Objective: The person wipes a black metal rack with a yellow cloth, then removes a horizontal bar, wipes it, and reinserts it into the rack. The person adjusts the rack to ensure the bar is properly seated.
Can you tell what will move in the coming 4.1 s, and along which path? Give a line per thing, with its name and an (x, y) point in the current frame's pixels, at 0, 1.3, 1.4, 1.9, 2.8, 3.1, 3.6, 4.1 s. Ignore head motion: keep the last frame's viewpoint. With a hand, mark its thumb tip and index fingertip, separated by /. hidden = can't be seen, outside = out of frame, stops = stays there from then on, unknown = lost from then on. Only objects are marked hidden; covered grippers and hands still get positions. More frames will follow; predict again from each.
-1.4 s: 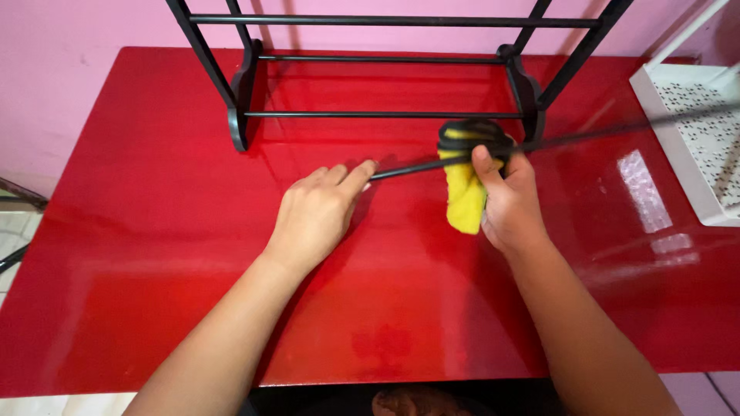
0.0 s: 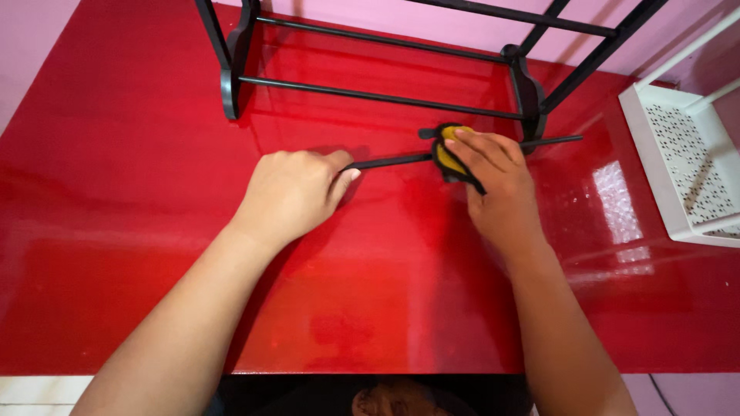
black metal rod: (445, 155) (433, 166) (433, 166) (441, 169) (450, 167) (450, 170) stops
yellow cloth with black trim: (457, 155) (421, 175) (419, 177) (418, 177) (424, 169) (442, 169) (434, 175) (433, 177)
left hand: (355, 173)/(340, 170) (352, 183)/(338, 181) (351, 183)/(338, 181) (358, 192)/(340, 182) (356, 187)/(345, 179) (356, 186)/(343, 185) stops
right hand: (471, 177)/(450, 139) (436, 198)/(416, 167) (435, 203)/(415, 172) (432, 202)/(410, 166) (436, 195)/(425, 153) (455, 192)/(441, 151) (450, 200)/(435, 162) (451, 202)/(432, 163)

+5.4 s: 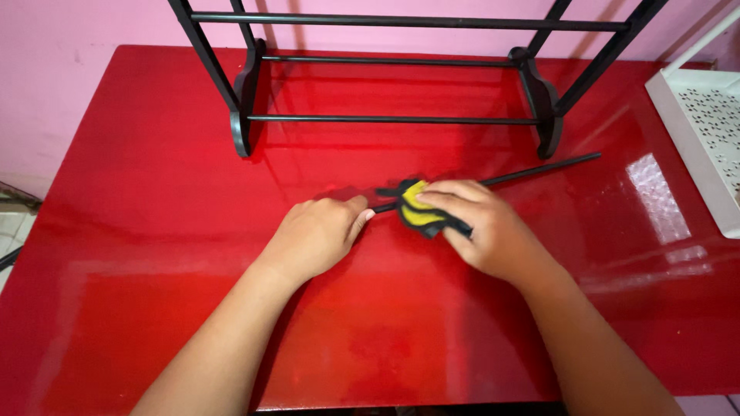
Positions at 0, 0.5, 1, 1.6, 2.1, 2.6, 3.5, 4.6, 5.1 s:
black metal rod: (468, 187) (462, 189) (484, 157) (533, 159) (536, 163) (557, 169) (514, 206) (504, 191) (512, 188)
yellow cloth with black trim: (423, 207) (431, 201) (423, 200) (449, 202) (422, 227) (388, 188) (382, 165) (393, 175) (390, 168)
left hand: (370, 216)/(356, 218) (371, 221)/(361, 210) (383, 208)/(380, 216) (393, 215)/(393, 220) (410, 239)/(411, 181) (374, 212)/(386, 172) (392, 214)/(380, 176) (382, 212)/(410, 189) (383, 210)/(407, 187)
right hand: (447, 231)/(422, 199) (453, 225)/(429, 189) (442, 229)/(424, 192) (453, 210)/(459, 169) (430, 223)/(443, 195) (488, 181)/(476, 175) (462, 192)/(462, 181) (481, 180)/(482, 176) (490, 172)/(485, 171)

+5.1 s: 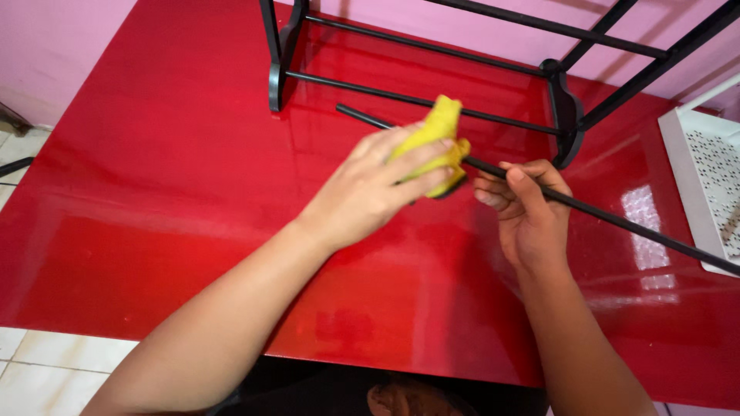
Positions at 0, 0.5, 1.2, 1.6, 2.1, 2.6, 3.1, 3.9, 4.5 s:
black metal rod: (538, 190) (529, 194) (520, 217) (513, 222) (542, 192) (562, 169) (566, 164) (588, 159) (545, 167)
yellow cloth with black trim: (431, 148) (414, 137) (414, 159) (422, 197) (389, 156) (404, 151) (400, 149) (383, 154) (377, 123)
left hand: (415, 188)/(445, 169) (402, 181)/(434, 154) (405, 185)/(433, 154) (420, 202)/(434, 174) (397, 160)/(398, 131) (398, 181)/(419, 135) (386, 178)/(410, 139) (387, 138)/(383, 131) (318, 100)/(388, 99)
right hand: (519, 171)/(514, 170) (497, 183)/(499, 172) (481, 217)/(482, 230) (471, 226)/(483, 243) (521, 196)/(532, 202) (557, 157)/(546, 162) (585, 150)/(557, 159) (587, 150)/(567, 151) (540, 162)/(525, 155)

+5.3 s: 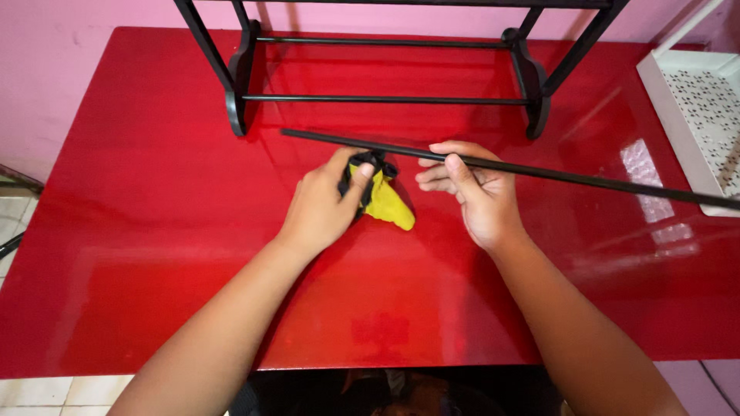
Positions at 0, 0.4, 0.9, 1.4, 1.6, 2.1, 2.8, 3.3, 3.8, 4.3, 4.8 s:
black metal rod: (497, 166) (521, 171) (575, 135) (581, 133) (583, 131) (547, 151) (534, 167) (536, 155) (552, 128) (557, 15) (461, 58)
yellow cloth with black trim: (375, 188) (389, 181) (375, 174) (365, 179) (365, 179) (365, 179) (326, 163) (141, 176) (157, 190) stops
black metal rack: (391, 35) (391, 35) (391, 35) (391, 35) (391, 35) outside outside outside (469, 0) outside (552, 39)
left hand: (368, 171)/(366, 158) (385, 205)/(386, 163) (360, 170)/(361, 149) (284, 139)/(272, 105) (258, 128)/(207, 82) (256, 127)/(210, 84) (315, 175)/(317, 151) (211, 137)/(185, 77) (302, 163)/(300, 142) (383, 231)/(390, 196) (308, 85)/(328, 93)
right hand: (452, 158)/(437, 149) (449, 161)/(437, 151) (521, 126)/(495, 130) (537, 120)/(510, 127) (540, 118)/(514, 123) (479, 138)/(469, 131) (476, 144)/(468, 143) (505, 140)/(492, 147) (550, 114)/(517, 129) (448, 144)/(478, 77) (411, 190)/(453, 133)

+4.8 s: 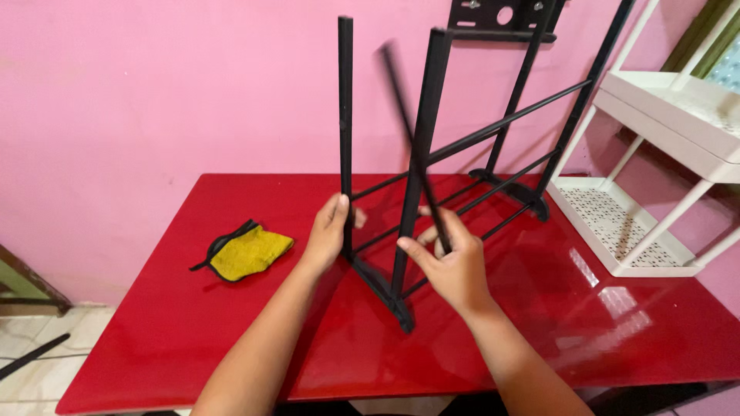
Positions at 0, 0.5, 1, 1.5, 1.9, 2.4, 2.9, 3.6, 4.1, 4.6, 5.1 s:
black metal rod: (423, 179) (387, 303) (418, 317) (468, 298) (600, 239) (624, 237) (598, 220) (445, 184) (413, 159) (411, 157) (404, 161)
black metal rack: (468, 173) (428, 187) (400, 195) (401, 202) (427, 196) (435, 191) (392, 172) stops
left hand: (345, 194)/(354, 200) (317, 229)/(328, 242) (303, 269)/(315, 281) (347, 314)/(356, 311) (417, 356)/(428, 310) (391, 278)/(385, 263) (396, 257)/(378, 247) (398, 241)/(401, 217) (238, 130)/(231, 123) (268, 132)/(267, 110) (269, 133)/(267, 112)
right hand: (404, 241)/(423, 212) (403, 268)/(413, 245) (417, 284)/(432, 261) (462, 265)/(463, 250) (551, 240)/(522, 236) (573, 219)/(560, 221) (582, 213)/(576, 213) (443, 189)/(450, 183) (417, 161)/(406, 144) (425, 165)/(412, 151) (424, 170)/(409, 155)

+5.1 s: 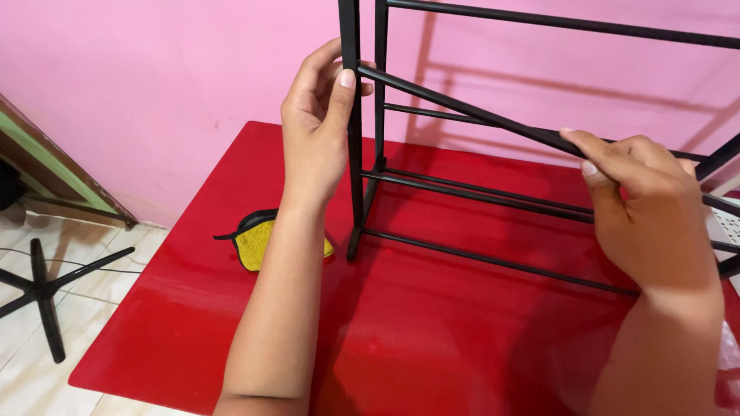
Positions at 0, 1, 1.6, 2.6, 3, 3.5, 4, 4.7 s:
black metal rod: (555, 141) (566, 111) (570, 108) (566, 90) (562, 98) (530, 96) (519, 95) (528, 96)
black metal rack: (534, 153) (531, 155) (533, 153) (525, 148) (522, 147) (510, 148) (494, 152) (498, 156)
left hand: (351, 72)/(353, 37) (348, 70)/(349, 36) (357, 75)/(342, 36) (356, 76)/(341, 38) (358, 76)/(342, 43) (318, 73)/(310, 42) (315, 77)/(313, 45) (314, 80)/(313, 49)
right hand: (588, 161)/(568, 132) (633, 156)/(605, 128) (639, 149)/(605, 122) (574, 96)/(578, 83) (568, 102)/(558, 108) outside outside outside

